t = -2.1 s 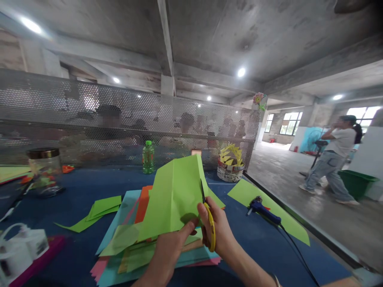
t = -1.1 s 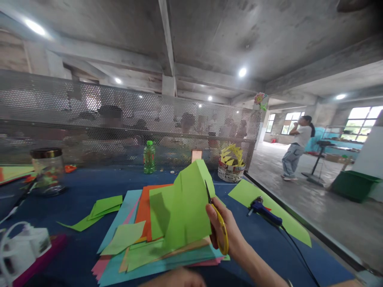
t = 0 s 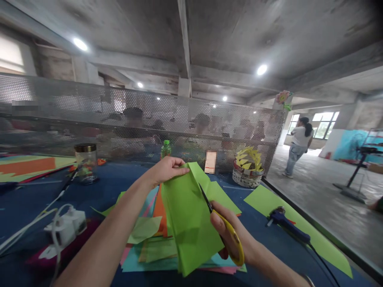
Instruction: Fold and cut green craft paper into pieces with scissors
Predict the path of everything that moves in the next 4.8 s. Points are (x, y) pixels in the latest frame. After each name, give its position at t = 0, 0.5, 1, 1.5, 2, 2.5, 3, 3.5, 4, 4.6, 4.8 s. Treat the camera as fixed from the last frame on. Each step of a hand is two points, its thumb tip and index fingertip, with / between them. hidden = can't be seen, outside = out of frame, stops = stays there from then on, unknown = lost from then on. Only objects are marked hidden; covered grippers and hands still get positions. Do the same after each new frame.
folded green paper sheet: (189, 217) (190, 220) (190, 220) (191, 223) (192, 224) (193, 224) (194, 224) (195, 226) (195, 226) (197, 228) (198, 229)
left hand: (191, 171)/(188, 173) (192, 179)/(192, 180) (194, 180)/(195, 181) (194, 182)/(194, 183) (195, 182)/(195, 183) (196, 182)/(195, 183) (196, 182)/(195, 183) (198, 184)/(198, 185) (199, 185)/(198, 185) (201, 189)/(201, 189) (202, 189)/(201, 190)

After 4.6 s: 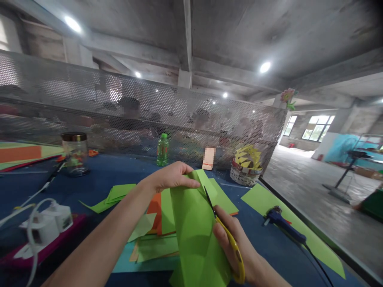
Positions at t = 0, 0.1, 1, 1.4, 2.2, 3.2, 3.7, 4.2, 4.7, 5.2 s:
folded green paper sheet: (195, 229) (195, 229) (195, 229) (196, 231) (198, 231) stops
left hand: (201, 187)/(200, 187) (202, 187)/(200, 187) (201, 181)/(199, 186) (204, 188)/(204, 190) (207, 188)/(207, 191) (207, 189)/(207, 191) (209, 192)/(210, 194) (211, 195)/(212, 197) (211, 191)/(210, 197) (210, 189)/(207, 198)

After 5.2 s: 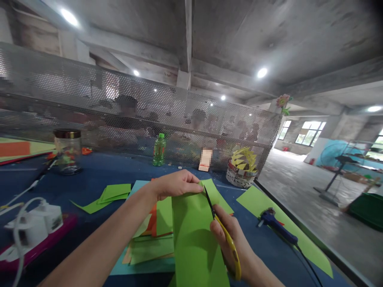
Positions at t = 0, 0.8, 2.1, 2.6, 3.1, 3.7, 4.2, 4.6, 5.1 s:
yellow-handled scissors: (220, 224) (220, 223) (243, 223) (285, 257) outside (191, 222) (222, 196) (213, 200) (210, 208)
folded green paper sheet: (194, 235) (196, 235) (191, 233) (186, 214) (190, 226) (181, 214) (196, 190) (191, 197) (184, 200)
left hand: (207, 190)/(204, 200) (208, 194)/(205, 204) (195, 176)/(190, 186) (187, 170)/(183, 176) (197, 180)/(191, 185) (185, 181)/(181, 185) (163, 154)/(171, 167) (184, 178)/(185, 179) (174, 173)/(176, 172)
right hand: (209, 221)/(208, 225) (210, 220)/(208, 224) (233, 213)/(225, 220) unknown

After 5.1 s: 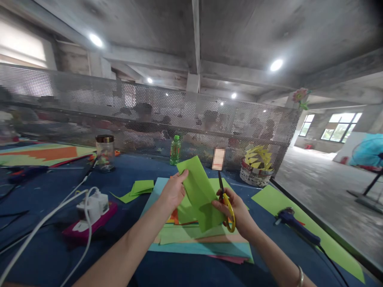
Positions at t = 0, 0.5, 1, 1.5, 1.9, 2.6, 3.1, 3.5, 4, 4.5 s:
yellow-handled scissors: (226, 201) (224, 203) (225, 202) (242, 191) (247, 192) stops
folded green paper sheet: (201, 193) (196, 188) (198, 185) (209, 212) (213, 219) (214, 220) (214, 225) stops
left hand: (192, 170)/(193, 169) (181, 166)/(186, 166) (194, 172)/(196, 174) (213, 190)/(212, 199) (215, 192)/(216, 201) (215, 192)/(216, 203) (206, 185)/(198, 178) (205, 184)/(201, 185) (205, 183)/(199, 188) (205, 183)/(200, 172)
right hand: (213, 202)/(219, 197) (211, 207)/(219, 199) (211, 205)/(220, 199) (228, 188)/(235, 186) (231, 187)/(239, 186) (230, 189)/(240, 187) (227, 192)/(237, 188) stops

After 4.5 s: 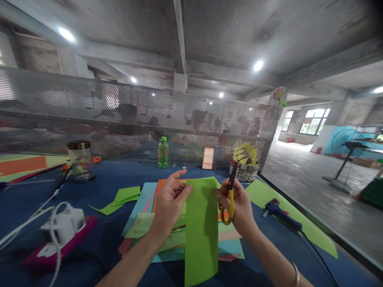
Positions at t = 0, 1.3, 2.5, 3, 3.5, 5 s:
yellow-handled scissors: (230, 193) (232, 197) (222, 217) (222, 250) stops
folded green paper sheet: (202, 229) (199, 241) (192, 243) (200, 251) (198, 247) (195, 254)
left hand: (192, 185)/(186, 174) (215, 186)/(208, 191) (195, 182)/(186, 186) (198, 191)/(190, 192) (196, 192)/(186, 194) (192, 203)/(185, 203)
right hand: (215, 193)/(225, 187) (209, 199)/(220, 189) (211, 216)/(215, 211) (198, 200)/(198, 216) (193, 203)/(193, 220) (191, 215)/(205, 228)

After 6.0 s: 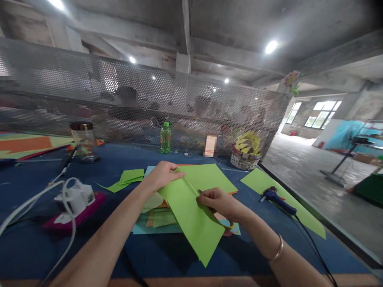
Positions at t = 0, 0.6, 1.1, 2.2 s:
folded green paper sheet: (191, 215) (205, 176) (208, 175) (218, 168)
left hand: (187, 174)/(182, 178) (205, 182)/(203, 187) (204, 181)/(201, 185) (201, 175)/(200, 175)
right hand: (196, 200)/(208, 208) (214, 173)/(212, 180) (213, 177)/(211, 180) unknown

